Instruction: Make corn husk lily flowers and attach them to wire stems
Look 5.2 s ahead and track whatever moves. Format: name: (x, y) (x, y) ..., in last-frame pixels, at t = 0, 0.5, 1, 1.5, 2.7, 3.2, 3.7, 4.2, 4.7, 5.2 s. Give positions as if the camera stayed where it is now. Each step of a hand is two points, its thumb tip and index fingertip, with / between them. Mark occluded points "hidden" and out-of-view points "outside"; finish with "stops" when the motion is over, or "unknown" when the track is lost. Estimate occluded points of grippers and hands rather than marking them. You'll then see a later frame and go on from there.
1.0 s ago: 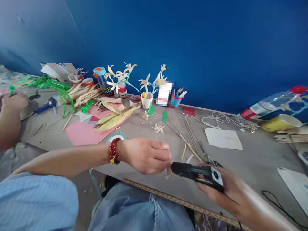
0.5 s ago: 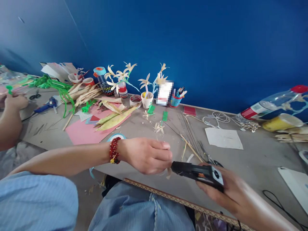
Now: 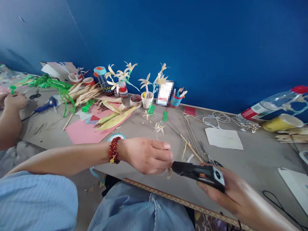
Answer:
black hot glue gun: (198, 173) (198, 173) (199, 172) (199, 173) (200, 173) (201, 173) (200, 175) (188, 172) (181, 170) (173, 166)
corn husk lily on a thin stem: (169, 173) (169, 172) (170, 172) (170, 173) (171, 172) (170, 171) (171, 170) (168, 163) (163, 141) (161, 146)
left hand: (164, 165)/(163, 164) (164, 165)/(163, 164) (165, 165)/(163, 164) (165, 165)/(164, 164) (164, 165)/(163, 164) (166, 164)/(163, 164) (167, 163)/(164, 162) (161, 158)/(158, 157) (159, 142)/(158, 145) (158, 145)/(158, 147)

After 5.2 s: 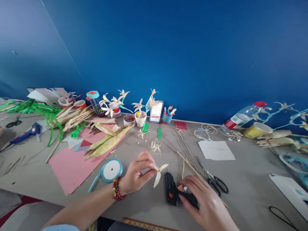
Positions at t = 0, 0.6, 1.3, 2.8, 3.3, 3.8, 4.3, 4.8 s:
corn husk lily on a thin stem: (159, 171) (164, 202) (163, 207) (164, 206) (164, 203) (164, 198) (160, 177) (158, 167)
left hand: (156, 171)/(157, 173) (154, 192)/(160, 191) (154, 198)/(158, 198) (156, 197)/(159, 195) (156, 194)/(158, 194) (155, 191)/(160, 191) (157, 177)/(158, 178) (158, 172)/(153, 175)
right hand: (186, 194)/(180, 186) (166, 197)/(168, 195) (166, 203)/(164, 203) (169, 201)/(166, 202) (169, 199)/(165, 200) (169, 197)/(167, 199) (180, 199)/(182, 204) (225, 180)/(229, 200)

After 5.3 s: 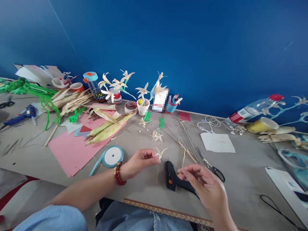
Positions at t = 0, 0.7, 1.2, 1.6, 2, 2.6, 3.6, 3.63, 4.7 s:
corn husk lily on a thin stem: (160, 155) (146, 138) (167, 184) (166, 179) (164, 173) (161, 164) (158, 158) (158, 158) (154, 157)
corn husk petal: hidden hidden hidden hidden (155, 131) (154, 127) (168, 167) (168, 167) (164, 158)
left hand: (161, 161)/(155, 163) (148, 143)/(147, 147) (163, 181)/(166, 182) (163, 178)/(163, 178) (161, 172)/(161, 173) (158, 164)/(158, 166) (160, 167)/(158, 167) (160, 167)/(158, 167) (156, 160)/(153, 164)
right hand: (186, 170)/(183, 171) (224, 159)/(227, 163) (176, 140)/(175, 143) (165, 131)/(159, 134) (155, 131)/(155, 130) (154, 124)/(154, 125) (179, 169)/(175, 173) (179, 169)/(175, 173) (184, 186)/(177, 175)

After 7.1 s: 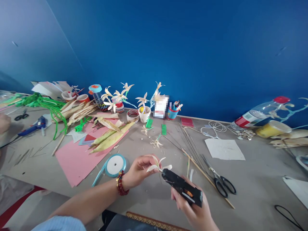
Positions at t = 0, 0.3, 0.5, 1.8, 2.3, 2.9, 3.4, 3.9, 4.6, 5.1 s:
black hot glue gun: (183, 187) (183, 187) (183, 187) (183, 188) (186, 185) (184, 188) (205, 208) (186, 185) (174, 194) (174, 194)
corn husk lily on a thin stem: (158, 166) (158, 166) (158, 166) (158, 166) (158, 166) (158, 165) (158, 164) (154, 159) (158, 172) (160, 172)
corn husk petal: (168, 167) (168, 168) (168, 168) (168, 167) (165, 166) (168, 167) (166, 167) (163, 161) (169, 183) (172, 182)
left hand: (159, 169)/(156, 173) (159, 170)/(157, 174) (160, 170)/(157, 174) (159, 170)/(157, 174) (160, 170)/(157, 174) (160, 170)/(157, 174) (159, 168)/(157, 172) (155, 163)/(154, 167) (159, 181)/(158, 181) (161, 180)/(158, 181)
right hand: (174, 188)/(177, 198) (175, 188)/(177, 198) (175, 188)/(177, 198) (175, 188)/(178, 199) (177, 185)/(179, 194) (175, 189)/(178, 196) (186, 201)/(184, 200) (196, 195)/(190, 184) (169, 184)/(167, 181) (172, 179)/(169, 182)

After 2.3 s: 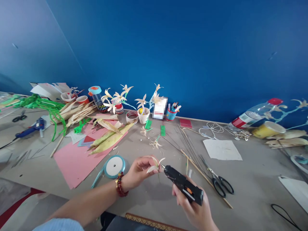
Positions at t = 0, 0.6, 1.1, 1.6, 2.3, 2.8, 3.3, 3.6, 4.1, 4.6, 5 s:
black hot glue gun: (184, 185) (183, 188) (204, 207) (185, 185) (196, 197) stops
corn husk lily on a thin stem: (157, 166) (157, 165) (157, 164) (153, 159) (158, 173) (159, 173) (160, 173) (160, 173) (160, 173) (161, 174) (159, 171)
corn husk petal: (164, 167) (167, 167) (165, 167) (162, 161) (168, 183) (171, 182) (168, 180) (168, 180) (168, 173) (168, 175) (156, 178)
left hand: (159, 170)/(157, 174) (159, 170)/(156, 175) (158, 168)/(156, 173) (154, 164)/(153, 168) (158, 181)/(158, 181) (160, 180)/(158, 181) (161, 180)/(159, 181) (162, 180)/(159, 181) (162, 179)/(158, 180) (159, 176)/(160, 180) (158, 173)/(157, 177)
right hand: (176, 185)/(178, 194) (174, 189)/(177, 197) (185, 201)/(183, 200) (195, 195)/(189, 185) (168, 184)/(166, 181) (171, 179)/(168, 182) (169, 179)/(165, 180) (168, 177)/(164, 179) (168, 175)/(168, 172) (168, 183)/(166, 183) (163, 178)/(161, 178)

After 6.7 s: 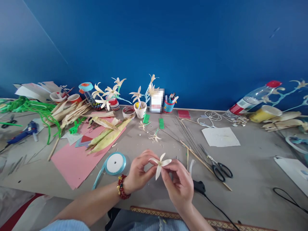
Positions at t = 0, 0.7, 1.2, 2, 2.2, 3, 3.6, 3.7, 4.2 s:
corn husk lily on a thin stem: (160, 164) (159, 160) (160, 161) (160, 164) (160, 164) (156, 156) (156, 157) (156, 157) (157, 160)
corn husk petal: (158, 172) (156, 165) (159, 170) (159, 173) (159, 172) (151, 159) (150, 159) (150, 160) (151, 163)
left hand: (159, 166)/(159, 169) (159, 163)/(157, 168) (159, 165)/(158, 168) (159, 166)/(159, 168) (159, 167)/(160, 168) (157, 161)/(155, 165) (156, 161)/(154, 165) (156, 161)/(154, 165) (158, 165)/(157, 168)

